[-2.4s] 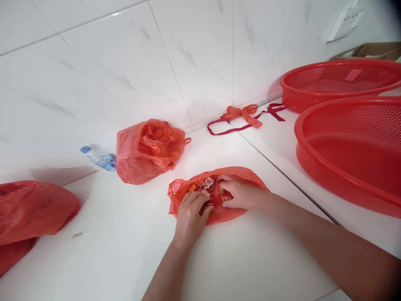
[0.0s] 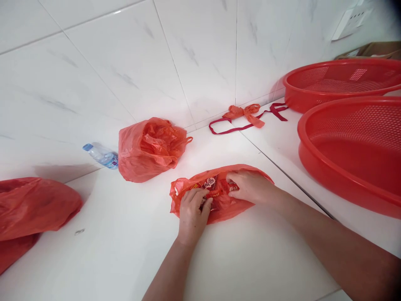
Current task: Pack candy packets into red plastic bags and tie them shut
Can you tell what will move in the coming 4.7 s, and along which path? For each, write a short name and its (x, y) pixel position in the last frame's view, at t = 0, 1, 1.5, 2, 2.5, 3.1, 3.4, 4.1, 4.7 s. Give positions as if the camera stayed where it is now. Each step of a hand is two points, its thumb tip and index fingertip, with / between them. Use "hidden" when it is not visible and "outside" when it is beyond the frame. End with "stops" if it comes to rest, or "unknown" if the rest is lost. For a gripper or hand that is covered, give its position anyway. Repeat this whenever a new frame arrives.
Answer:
red candy packet with gold lettering: (228, 186) (225, 191) (223, 194) (224, 192) (224, 192) (219, 192) (222, 192) (219, 192) (218, 193)
dark candy packet: hidden hidden hidden hidden hidden (211, 206) (209, 206) (203, 203) (213, 205)
left hand: (209, 199)/(211, 193) (210, 199)/(211, 190) (210, 200)/(212, 189) (210, 200)/(212, 188) (211, 200)/(212, 189) (217, 212)/(211, 203) (215, 211)/(212, 203) (210, 204)/(206, 199) (219, 211)/(217, 203)
right hand: (234, 190)/(234, 188) (232, 179)/(225, 178) (233, 181)/(228, 182) (232, 178)/(235, 183) (233, 181)/(230, 183) (228, 191)/(233, 191) (232, 197)/(236, 195) (232, 186)/(238, 192) (226, 192)/(220, 189)

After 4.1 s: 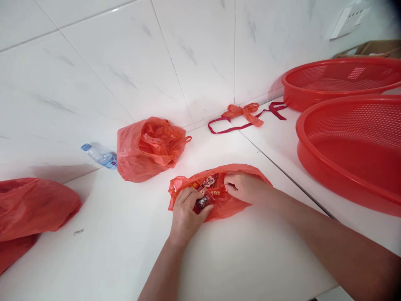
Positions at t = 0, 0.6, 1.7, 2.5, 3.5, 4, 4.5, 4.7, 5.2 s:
dark candy packet: (202, 202) (212, 204) (210, 205) (207, 202) (209, 207) (206, 204) (209, 207) (206, 204) (204, 204)
left hand: (209, 203)/(205, 199) (218, 210)/(215, 203) (215, 209)/(212, 204) (211, 205)/(212, 194) (210, 209)/(214, 201) (208, 207)/(212, 200) (214, 212)/(213, 204) (212, 207)/(211, 201) (210, 203)/(209, 198)
right hand: (231, 186)/(237, 191) (224, 191)/(219, 188) (229, 187)/(222, 193) (226, 190)/(225, 197) (227, 220)/(234, 225) (225, 217)/(229, 223) (224, 191)/(217, 193) (224, 193)/(218, 196) (228, 194)/(228, 199)

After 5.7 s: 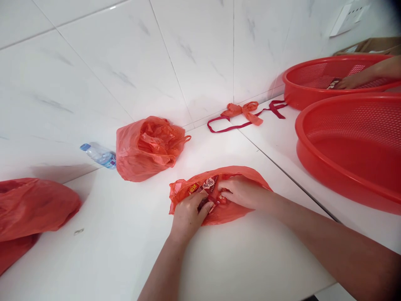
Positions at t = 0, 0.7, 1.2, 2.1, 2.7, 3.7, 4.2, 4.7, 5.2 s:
red plastic bag with candy: (221, 195) (220, 197) (215, 203) (203, 184) (213, 195) (209, 199) (199, 205) (204, 209) (203, 211)
dark candy packet: (204, 203) (211, 211) hidden hidden hidden hidden hidden hidden hidden
left hand: (211, 202)/(210, 198) (186, 192)/(171, 180) (157, 193)/(159, 187) (165, 219)/(157, 193) (188, 213)/(193, 206) (182, 193)/(187, 194) (172, 175)/(177, 176) (191, 182)/(193, 180) (183, 181)/(197, 174)
right hand: (228, 193)/(226, 199) (223, 196)/(223, 201) (249, 200)/(239, 197) (283, 174)/(279, 154) (248, 177)/(249, 180) (220, 165)/(218, 159) (204, 162)/(198, 175) (194, 179)/(197, 182) (201, 172)/(202, 185)

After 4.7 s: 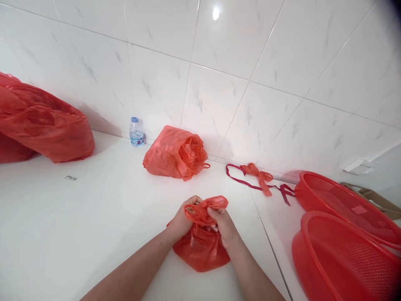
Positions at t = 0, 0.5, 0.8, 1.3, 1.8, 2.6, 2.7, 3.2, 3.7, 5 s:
red plastic bag with candy: (202, 238) (201, 240) (199, 240) (203, 235) (208, 232) (216, 236) (214, 234) (202, 229) (112, 180) (59, 187)
left hand: (207, 207)/(206, 206) (203, 201)/(213, 203) (201, 201)/(203, 201) (208, 218)/(209, 218) (207, 217)/(211, 222) outside outside/(242, 295) (191, 223)/(196, 224) (106, 186)/(99, 182) (144, 191)/(145, 175)
right hand: (209, 206)/(205, 209) (217, 204)/(209, 215) (211, 212)/(206, 208) (214, 212)/(209, 205) (224, 200)/(221, 197) (229, 201)/(227, 199) (229, 200)/(230, 196) (232, 199)/(230, 198) (227, 203)/(227, 200) (226, 205)/(221, 203)

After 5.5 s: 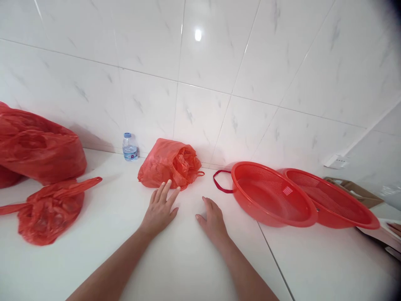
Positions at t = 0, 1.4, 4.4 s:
empty red plastic bag: hidden (201, 204) (207, 253)
left hand: (175, 204)/(179, 189) (172, 191)/(173, 176) (186, 257)/(199, 245)
right hand: (200, 214)/(202, 197) (214, 237)/(208, 236) (220, 234)/(221, 226)

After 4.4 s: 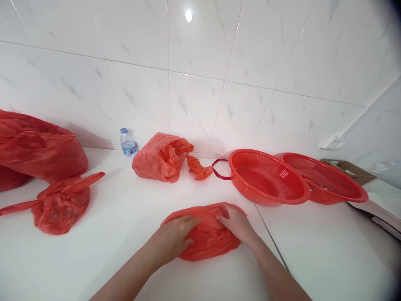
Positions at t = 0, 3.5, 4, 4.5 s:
empty red plastic bag: (207, 232) hidden (206, 220) (204, 223)

